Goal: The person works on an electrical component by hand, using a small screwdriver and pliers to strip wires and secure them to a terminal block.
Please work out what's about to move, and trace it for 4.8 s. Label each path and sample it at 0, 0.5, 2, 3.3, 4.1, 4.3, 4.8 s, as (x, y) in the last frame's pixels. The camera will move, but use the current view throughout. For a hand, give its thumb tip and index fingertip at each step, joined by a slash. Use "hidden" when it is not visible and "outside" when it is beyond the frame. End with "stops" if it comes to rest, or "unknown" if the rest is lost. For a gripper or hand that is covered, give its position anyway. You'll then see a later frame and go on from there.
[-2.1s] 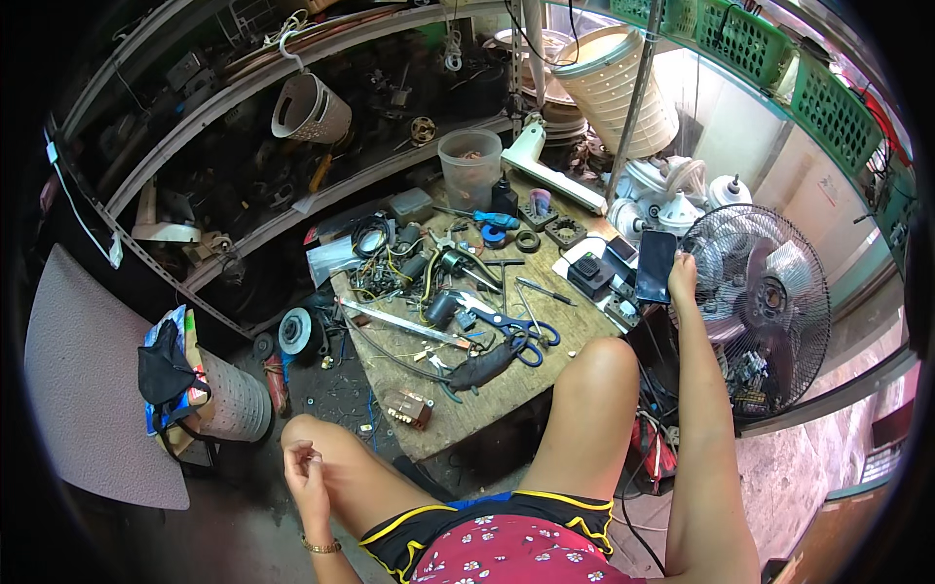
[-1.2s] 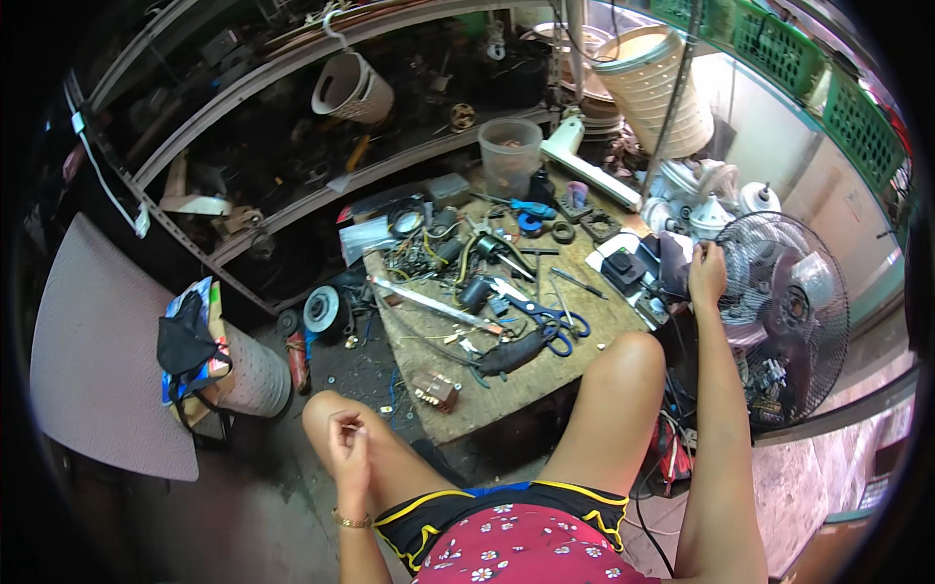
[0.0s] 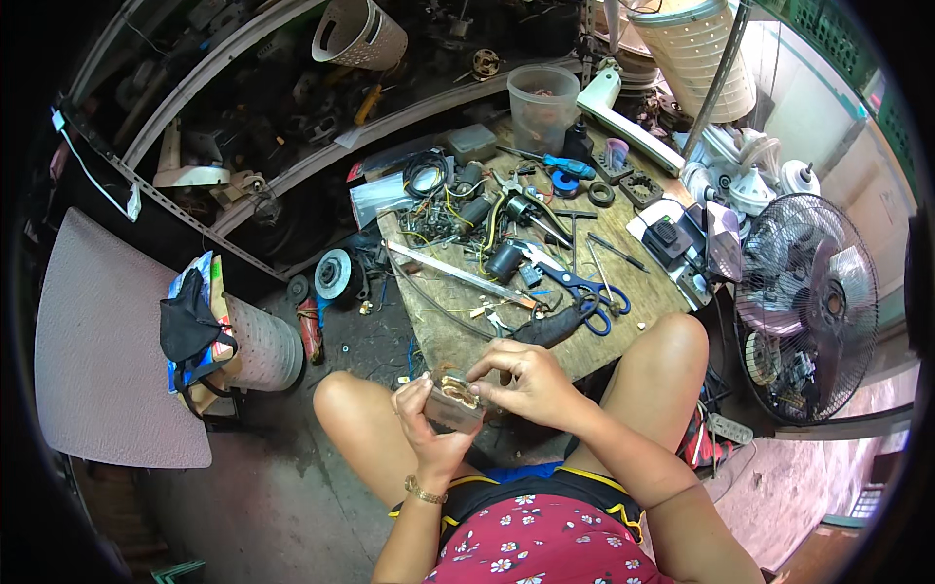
small brown transformer: (454, 404) (464, 402) (468, 393) (482, 389) stops
blue-handled cutting pliers: (501, 328) (501, 328) (497, 335) (508, 381) (498, 382) (496, 384) (521, 355)
left hand: (483, 410)/(431, 385) (477, 408)/(444, 385) (482, 400)/(453, 373) (485, 401)/(462, 372) stops
right hand: (476, 388)/(475, 376) (479, 393)/(478, 383) (507, 347)/(512, 341) (526, 395)/(524, 381) (517, 390)/(525, 380) (513, 395)/(522, 387) (541, 373)/(543, 368)

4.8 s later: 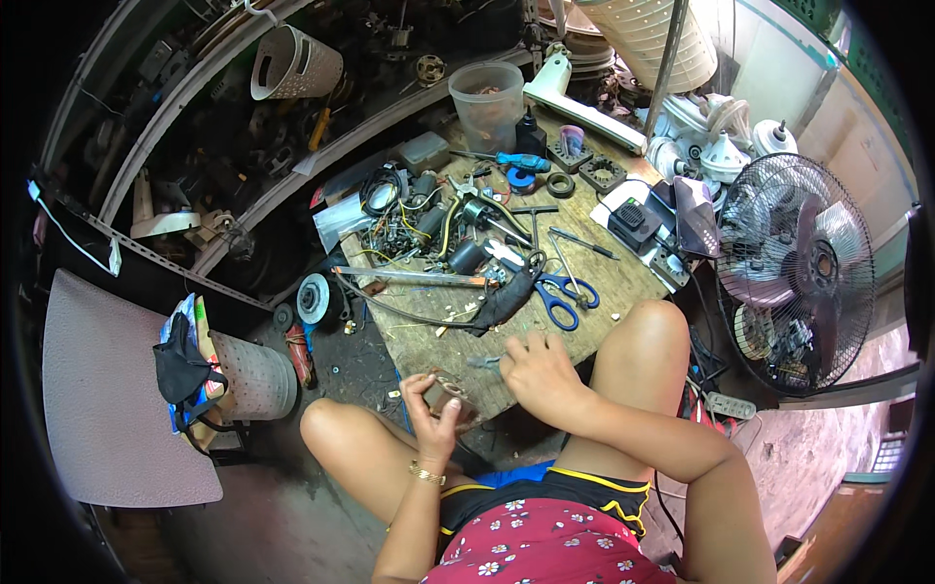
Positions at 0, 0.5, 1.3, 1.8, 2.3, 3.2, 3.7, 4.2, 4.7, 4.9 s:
small brown transformer: (449, 399) (443, 396) (441, 394) (445, 395) (451, 400) (447, 400) (444, 395) (457, 401) (454, 429) (455, 444)
blue-handled cutting pliers: (489, 362) (467, 378) (460, 384) (497, 395) (516, 387) (481, 393) (472, 392) (495, 371) (516, 351) (514, 352)
left hand: (458, 402)/(435, 381) (445, 395)/(426, 375) (445, 393)/(426, 375) (447, 394)/(426, 376) (466, 403)/(435, 383) (468, 410)/(436, 392) (462, 404)/(434, 387) (472, 406)/(445, 394) (459, 442)/(388, 394) (466, 467)/(380, 407)
right hand: (514, 378)/(516, 372) (488, 384)/(493, 373) (493, 394)/(493, 384) (520, 405)/(515, 397) (540, 401)/(533, 393) (501, 403)/(505, 389) (492, 397)/(499, 388) (496, 379)/(499, 377) (537, 360)/(531, 347) (536, 363)/(529, 348)

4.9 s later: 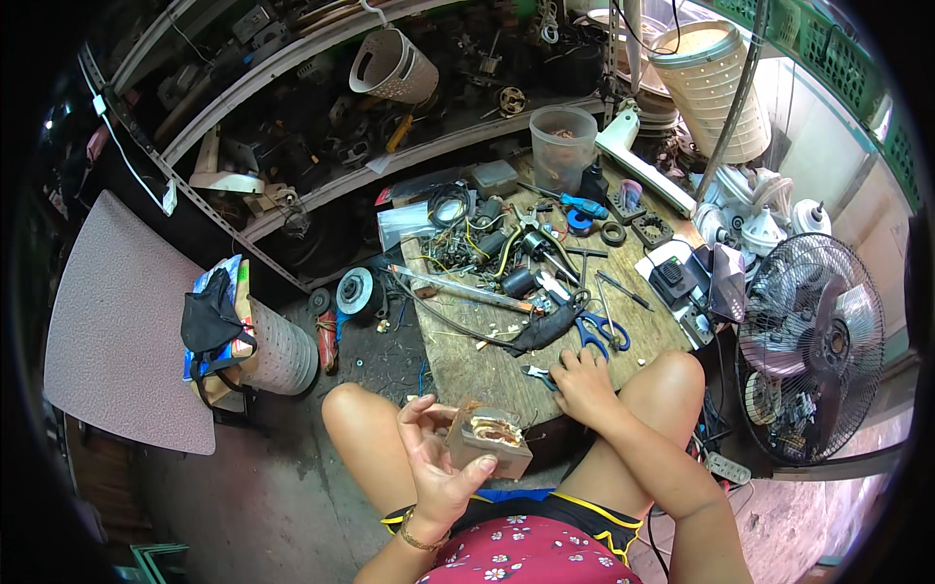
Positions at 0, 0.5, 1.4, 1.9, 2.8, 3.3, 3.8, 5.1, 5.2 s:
small brown transformer: (489, 439) (497, 442) (487, 427) (481, 423) (480, 404) (478, 402) (475, 402) (465, 439) (469, 443)
blue-handled cutting pliers: (544, 377) (543, 377) (547, 371) (547, 373) (516, 413) stops
left hand: (496, 462)/(426, 395) (498, 462)/(432, 392) (450, 405)/(493, 407) (449, 408)/(480, 403) (468, 404)/(486, 407) (482, 417)/(443, 381) (487, 419)/(455, 384) (407, 416)/(454, 405) (410, 416)/(460, 407)
right hand: (562, 391)/(558, 376) (557, 394)/(558, 375) (554, 391)/(560, 374) (557, 389)/(563, 373) (541, 426)/(535, 417) (533, 431)/(531, 422) (525, 424)/(525, 416) (533, 421)/(522, 405) (536, 422)/(527, 407)

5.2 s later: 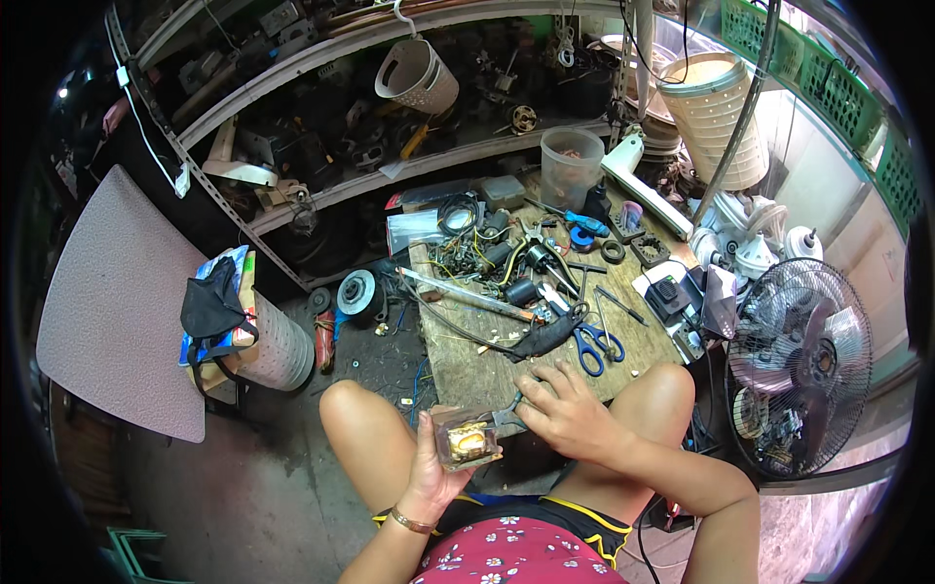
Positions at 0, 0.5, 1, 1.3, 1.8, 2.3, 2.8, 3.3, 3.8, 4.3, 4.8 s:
small brown transformer: (467, 441) (485, 438) (485, 431) (485, 434) (477, 432) (483, 434) (465, 420) (474, 423) (461, 416) (474, 407) (486, 405)
blue-handled cutting pliers: (510, 413) (530, 398) (520, 413) (515, 421) (523, 412) (507, 425) (507, 423) (501, 428) (513, 434) (515, 385) (510, 378)
left hand: (412, 412)/(461, 406) (439, 418)/(468, 407) (438, 405)/(472, 402) (443, 408)/(471, 404) (431, 407)/(461, 404) (443, 410)/(463, 405) (419, 403)/(460, 400) (432, 401)/(472, 406) (412, 404)/(444, 393) (432, 397)/(473, 388) (460, 393)/(466, 394)
right hand: (533, 422)/(526, 408) (549, 411)/(534, 405) (542, 419)/(534, 403) (544, 425)/(537, 417) (554, 420)/(537, 404) (538, 434)/(530, 424) (536, 432)/(518, 413) (534, 433)/(529, 424) (528, 451)/(518, 453) (500, 405)/(495, 396) (499, 398)/(496, 391)

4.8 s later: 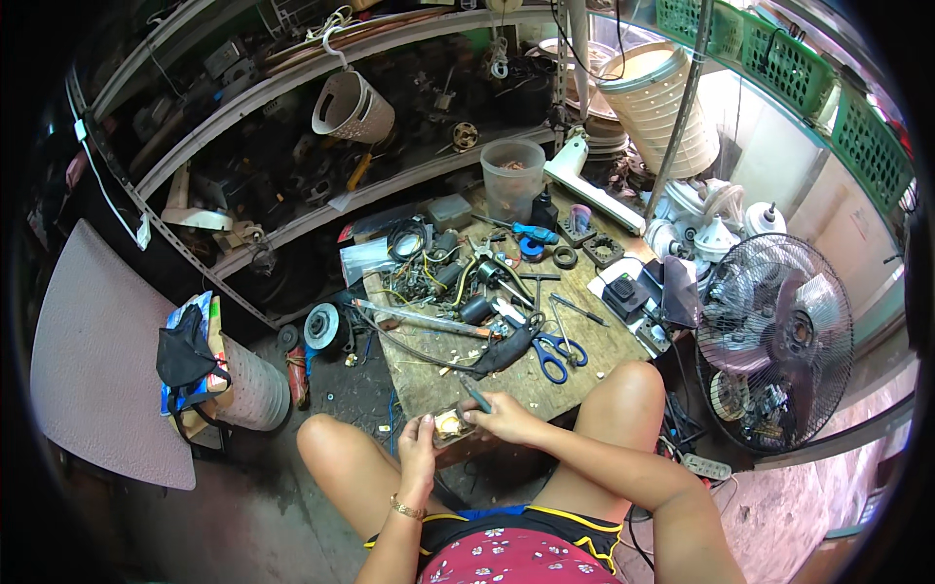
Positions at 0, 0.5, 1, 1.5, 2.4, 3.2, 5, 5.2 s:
blue-handled cutting pliers: (476, 396) (479, 401) hidden hidden (500, 404) stops
left hand: (427, 416)/(435, 416) (407, 410)/(402, 399) (384, 409)/(387, 404) (383, 401)/(386, 397) (389, 416)/(385, 405) (381, 581)/(375, 579) (510, 521)/(512, 517) (512, 519)/(511, 514)
right hand: (466, 417)/(463, 410) (492, 410)/(491, 399) (473, 398)/(474, 393) (470, 404)/(470, 386) (481, 454)/(479, 443) (428, 552)/(426, 541) (815, 150)/(825, 129) (812, 139)/(818, 113)

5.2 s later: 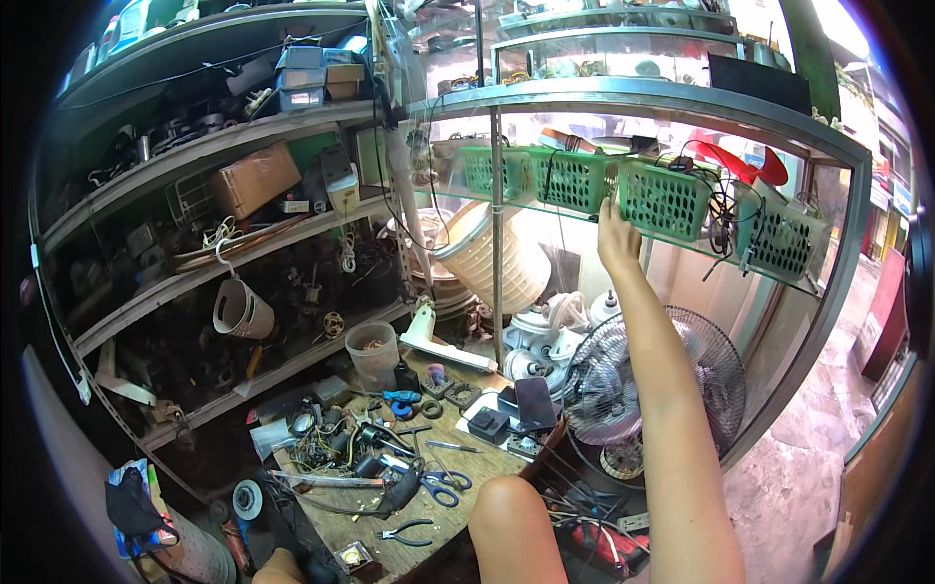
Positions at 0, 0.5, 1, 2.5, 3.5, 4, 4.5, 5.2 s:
slim translucent blade case: (611, 187) (618, 197) (349, 492) (333, 541) (339, 540) (338, 543) (342, 543) (359, 532)
left hand: outside outside (385, 550)/(329, 514) (319, 541)/(315, 537) (329, 543)/(327, 541) (326, 545)/(323, 544) (336, 544)/(332, 542) (362, 540)/(351, 523)
right hand: (610, 226)/(612, 200) (622, 208)/(628, 205) (366, 482)/(356, 472) (365, 530)/(363, 529) (365, 523)/(364, 521) (368, 526)/(366, 524) (367, 527)/(368, 530) (371, 519)/(373, 523)

